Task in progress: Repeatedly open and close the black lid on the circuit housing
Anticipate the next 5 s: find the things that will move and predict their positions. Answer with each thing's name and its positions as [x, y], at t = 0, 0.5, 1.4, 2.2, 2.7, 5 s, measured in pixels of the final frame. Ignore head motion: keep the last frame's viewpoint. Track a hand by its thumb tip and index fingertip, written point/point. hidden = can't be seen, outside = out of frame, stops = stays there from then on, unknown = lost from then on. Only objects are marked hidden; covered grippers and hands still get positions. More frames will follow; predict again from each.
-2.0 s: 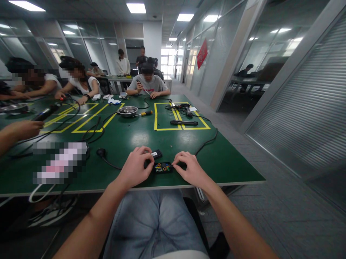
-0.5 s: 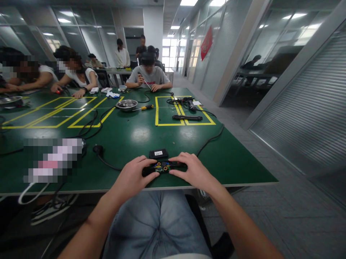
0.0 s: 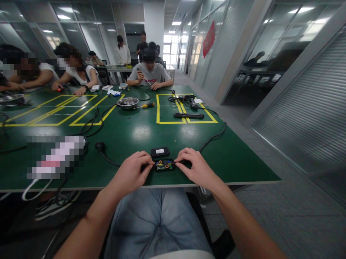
left hand: [150, 165]/[152, 170] [158, 156]/[162, 150] [155, 156]/[158, 150] [152, 167]/[151, 172] [157, 158]/[161, 155] [155, 157]/[156, 151]
right hand: [177, 163]/[175, 165] [182, 167]/[178, 163] [177, 166]/[176, 162] [178, 163]/[179, 167] [184, 165]/[180, 162] [202, 186]/[197, 178]

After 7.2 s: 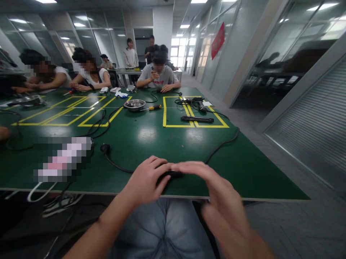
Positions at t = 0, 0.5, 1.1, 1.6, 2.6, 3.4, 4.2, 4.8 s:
black lid with white label: [171, 174] [160, 158] [159, 159] [159, 159] [173, 172] [161, 158] stops
black circuit housing with cord: hidden [167, 172] [169, 174] [169, 174] [173, 176] [169, 173] stops
left hand: [168, 176]/[175, 168] [155, 161]/[158, 160] [158, 180]/[162, 171] [154, 171]/[152, 177] [170, 177]/[178, 173] [160, 164]/[162, 160] [162, 177]/[161, 168] [155, 171]/[155, 177]

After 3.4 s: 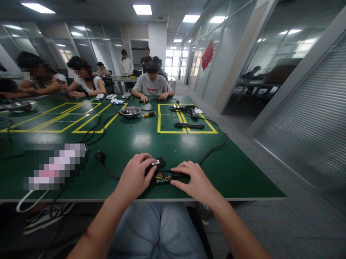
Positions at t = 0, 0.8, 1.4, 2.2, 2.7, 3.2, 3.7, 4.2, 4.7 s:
black lid with white label: [156, 163] [155, 163] [155, 163] [166, 176] [157, 161] [158, 165] [158, 165] [157, 165] [167, 176]
left hand: [154, 169]/[157, 165] [156, 183]/[156, 174] [149, 177]/[149, 183] [161, 182]/[171, 178] [154, 166]/[158, 161] [157, 181]/[157, 174] [150, 176]/[151, 183] [156, 167]/[162, 163] [164, 180]/[171, 175]
right hand: [171, 181]/[169, 173] [172, 181]/[169, 172] [178, 175]/[178, 179] [179, 179]/[177, 177] [178, 179]/[175, 175] [173, 181]/[175, 176] [178, 176]/[177, 179] [178, 178]/[176, 177] [180, 178]/[178, 177]

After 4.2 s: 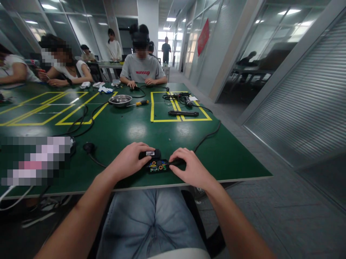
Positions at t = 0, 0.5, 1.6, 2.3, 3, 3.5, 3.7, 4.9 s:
black lid with white label: [151, 154] [161, 164] [149, 152] [149, 153] [161, 165] [152, 153] stops
left hand: [149, 156]/[155, 152] [158, 168]/[165, 163] [152, 172]/[153, 163] [146, 161]/[149, 163] [158, 171]/[166, 165] [150, 156]/[150, 155] [149, 155]/[150, 154] [151, 169]/[143, 169]
right hand: [172, 165]/[170, 164] [174, 165]/[171, 164] [166, 171]/[163, 162] [173, 163]/[170, 166] [173, 165]/[172, 165] [169, 169]/[168, 163] stops

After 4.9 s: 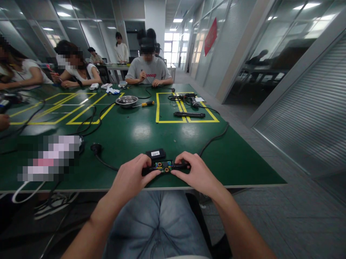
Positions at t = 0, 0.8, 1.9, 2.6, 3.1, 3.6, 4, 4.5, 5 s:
black lid with white label: [156, 154] [156, 154] [165, 166] [167, 166] [157, 153] stops
left hand: [156, 170]/[148, 170] [150, 170]/[150, 175] [161, 170]/[170, 164] [163, 172]/[170, 165] [155, 155]/[156, 155] [157, 174]/[150, 173] [157, 173]/[149, 174] [151, 169]/[148, 175] [158, 158]/[163, 151]
right hand: [173, 171]/[175, 167] [176, 165]/[174, 168] [179, 168]/[176, 167] [178, 167]/[177, 167] [176, 170]/[174, 166] [174, 173]/[178, 168] [174, 173]/[179, 169] [178, 167]/[180, 170] [177, 166]/[178, 168]

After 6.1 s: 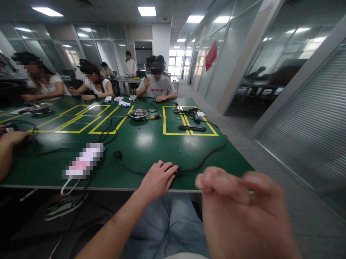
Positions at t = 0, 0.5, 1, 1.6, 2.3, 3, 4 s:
black lid with white label: [175, 170] [175, 170] [176, 172] [175, 168] [174, 170] [174, 169] [161, 160]
left hand: [172, 175]/[178, 169] [173, 175]/[178, 167] [174, 176]/[178, 168] [171, 172]/[177, 163] [170, 175]/[176, 167] [170, 174]/[175, 166] [162, 168]/[164, 167]

